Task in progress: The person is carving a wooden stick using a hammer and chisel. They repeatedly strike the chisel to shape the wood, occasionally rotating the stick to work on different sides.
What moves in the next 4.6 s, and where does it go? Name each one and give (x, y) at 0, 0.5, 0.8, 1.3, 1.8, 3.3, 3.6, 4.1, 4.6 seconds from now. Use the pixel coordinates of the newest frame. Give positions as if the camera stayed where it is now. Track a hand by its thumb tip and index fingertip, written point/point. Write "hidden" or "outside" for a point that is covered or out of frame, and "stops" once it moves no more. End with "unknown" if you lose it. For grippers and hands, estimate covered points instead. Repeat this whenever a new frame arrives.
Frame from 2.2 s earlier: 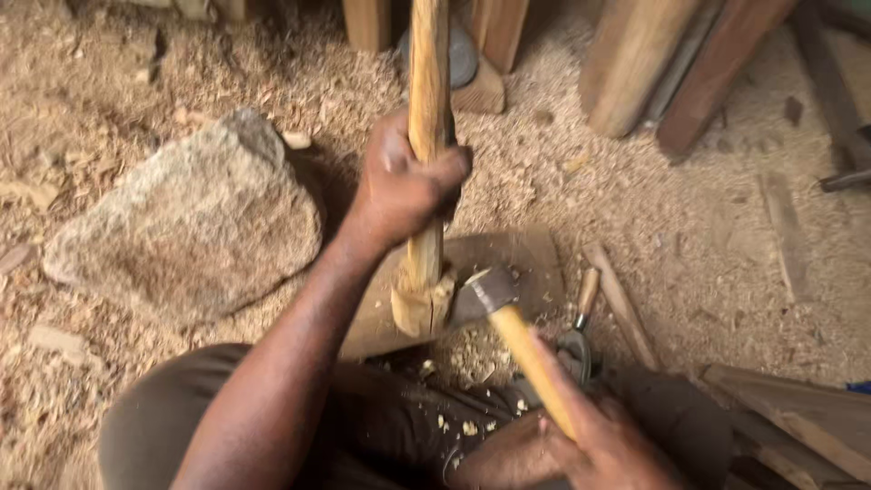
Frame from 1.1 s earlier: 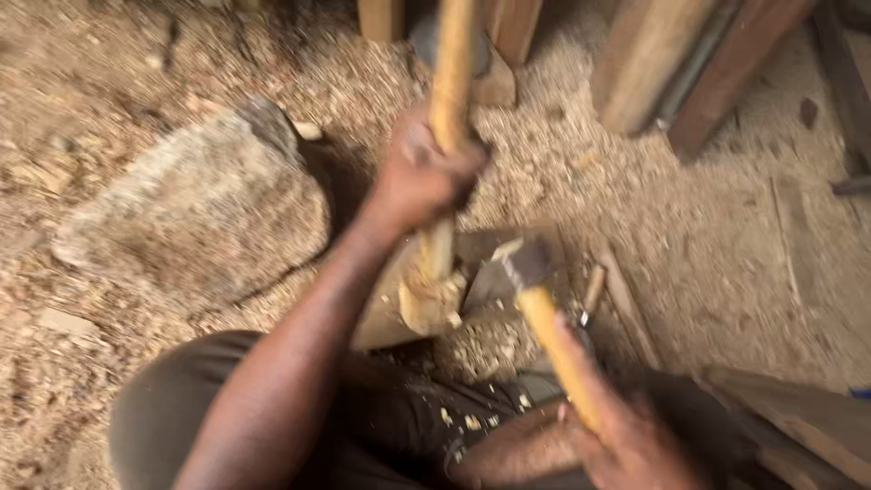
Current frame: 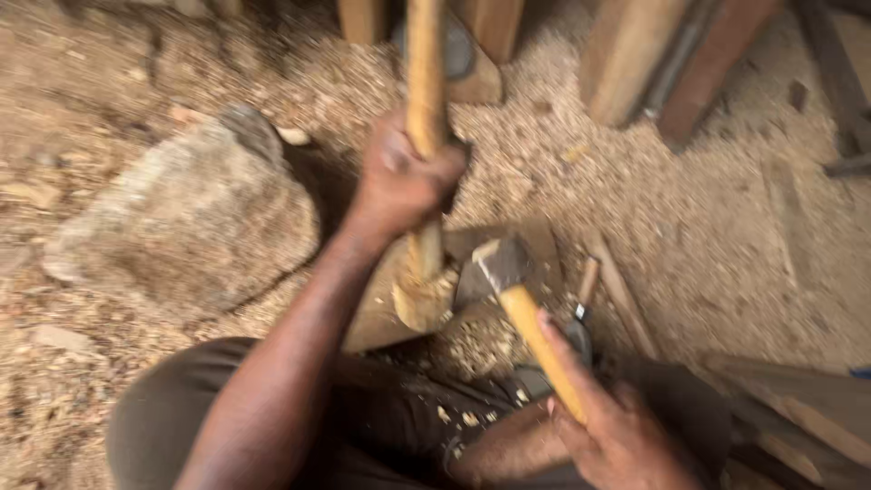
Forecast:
wooden stick with thick club end: (426, 161) (397, 146) (402, 153) (428, 152) (425, 144) (426, 144) (435, 143) stops
hatchet with yellow wooden handle: (539, 338) (518, 368) (798, 343) (755, 347) (637, 336) (539, 336) (862, 327) (804, 329) (720, 321)
left hand: (462, 153)/(444, 146) (444, 128)/(415, 121) (448, 120)/(412, 98) (461, 143)/(445, 127) (453, 129)/(438, 115) (453, 123)/(442, 99) (455, 127)/(449, 100) (455, 128)/(448, 100) (460, 131)/(447, 81)
right hand: (558, 413)/(556, 312) (534, 422)/(533, 347) (623, 409)/(641, 329) (639, 401)/(680, 314) (624, 414)/(654, 328) (563, 407)/(560, 311) (686, 388)/(789, 295) (683, 392)/(746, 307) (664, 397)/(722, 301)

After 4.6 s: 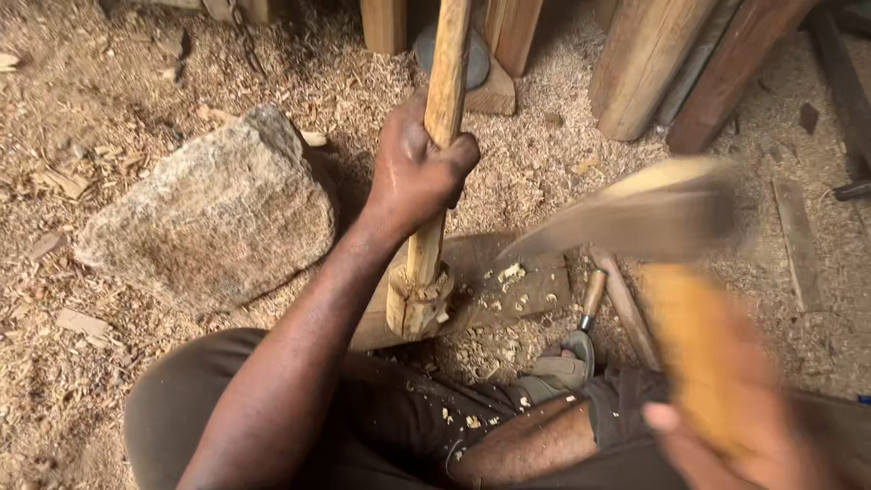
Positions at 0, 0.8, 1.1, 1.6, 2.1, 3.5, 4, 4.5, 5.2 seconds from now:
wooden stick with thick club end: (438, 161) (418, 157) (422, 154) (425, 156) (389, 154) hidden (452, 170) (453, 166) (438, 163)
hatchet with yellow wooden handle: (701, 340) (516, 352) (666, 343) (614, 348) (562, 351) hidden (648, 376) (806, 342) (625, 360)
left hand: (462, 149)/(451, 102) (454, 140)/(443, 123) (443, 138)/(433, 111) (448, 144)/(442, 126) (415, 114)/(390, 93) (597, 143)/(546, 102) (475, 160)/(466, 131) (480, 155)/(476, 120) (471, 148)/(466, 118)
right hand: (647, 413)/(703, 321) (555, 408)/(554, 313) (626, 394)/(673, 304) (602, 422)/(620, 317) (575, 421)/(581, 344) (486, 428)/(481, 351) (593, 410)/(595, 362) (659, 418)/(702, 341) (571, 409)/(593, 309)

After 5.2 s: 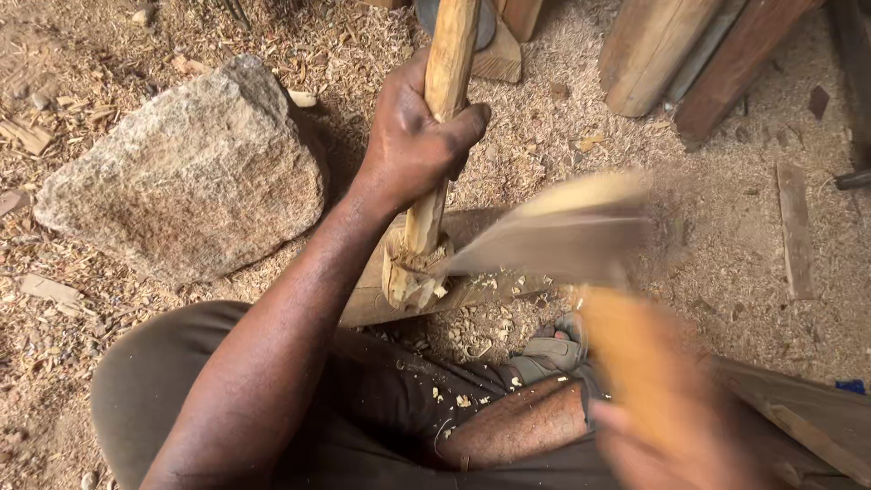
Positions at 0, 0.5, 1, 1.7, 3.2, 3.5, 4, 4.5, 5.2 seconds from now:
wooden stick with thick club end: (441, 136) (448, 140) (421, 128) (441, 128) (439, 132) (448, 137) (437, 132) (412, 130) (429, 131)
hatchet with yellow wooden handle: (637, 351) (692, 363) (780, 338) (635, 336) (621, 340) (521, 335) (512, 347) (567, 346) (512, 345)
left hand: (477, 120)/(472, 87) (485, 123)/(480, 94) (464, 111)/(454, 74) (480, 121)/(469, 100) (475, 126)/(466, 96) (482, 130)/(468, 112) (476, 125)/(461, 107) (460, 113)/(440, 103) (468, 131)/(454, 115)
right hand: (576, 400)/(604, 296) (593, 412)/(590, 359) (644, 405)/(704, 322) (574, 377)/(606, 303) (594, 404)/(639, 317) (530, 394)/(537, 293) (541, 403)/(545, 315) (573, 389)/(598, 314) (537, 402)/(525, 300)

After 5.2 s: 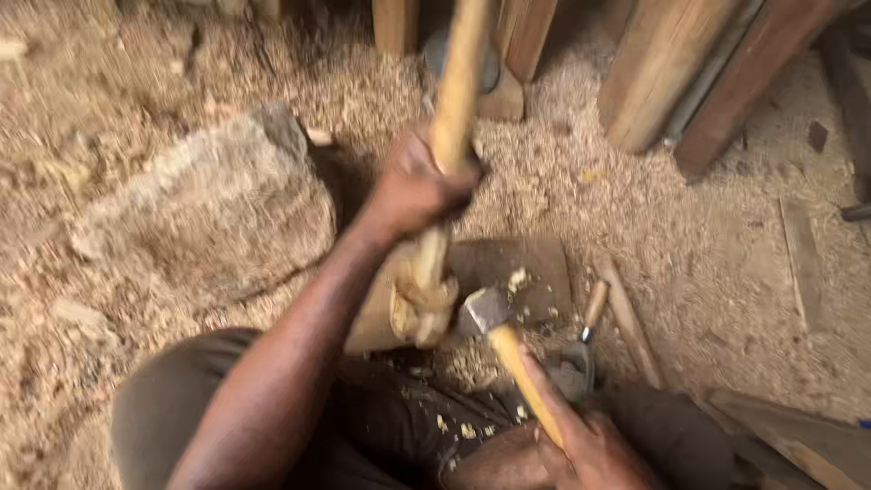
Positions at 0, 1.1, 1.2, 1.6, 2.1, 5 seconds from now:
hatchet with yellow wooden handle: (525, 376) (527, 363) (547, 360) (513, 369) (529, 359) hidden
left hand: (483, 169)/(470, 154) (477, 151)/(476, 112) (475, 152)/(472, 117) (471, 151)/(467, 126) (477, 174)/(473, 145) unknown
right hand: (551, 435)/(538, 330) (534, 421)/(523, 324) (555, 426)/(555, 331) (539, 428)/(533, 340) (538, 428)/(542, 331) unknown

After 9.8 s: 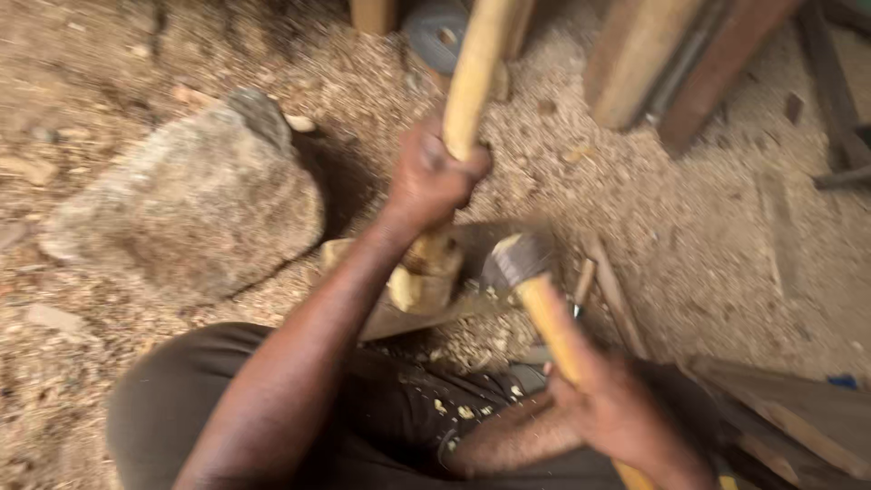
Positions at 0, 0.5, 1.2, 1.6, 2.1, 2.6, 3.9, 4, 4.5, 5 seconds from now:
wooden stick with thick club end: (457, 152) (408, 146) (453, 155) (439, 147) (437, 145) (448, 151) (417, 164) (408, 173) (394, 226) (373, 194)
hatchet with yellow wooden handle: (561, 333) (516, 350) (610, 319) (534, 325) (514, 332) (530, 328) (535, 328) (552, 335) (540, 347) (703, 466)
left hand: (482, 158)/(481, 136) (448, 141)/(431, 139) (479, 162)/(470, 157) (466, 149)/(455, 148) (466, 149)/(456, 146) (476, 155)/(466, 146) (456, 166)/(431, 148) (454, 167)/(434, 158) (364, 188)/(408, 195) (427, 158)/(410, 181)
right hand: (544, 376)/(559, 288) (521, 395)/(523, 331) (592, 373)/(617, 269) (536, 381)/(540, 320) (530, 382)/(529, 314) (541, 369)/(534, 277) (523, 357)/(552, 289) (527, 346)/(565, 286) (519, 381)/(543, 319) outside/(698, 414)

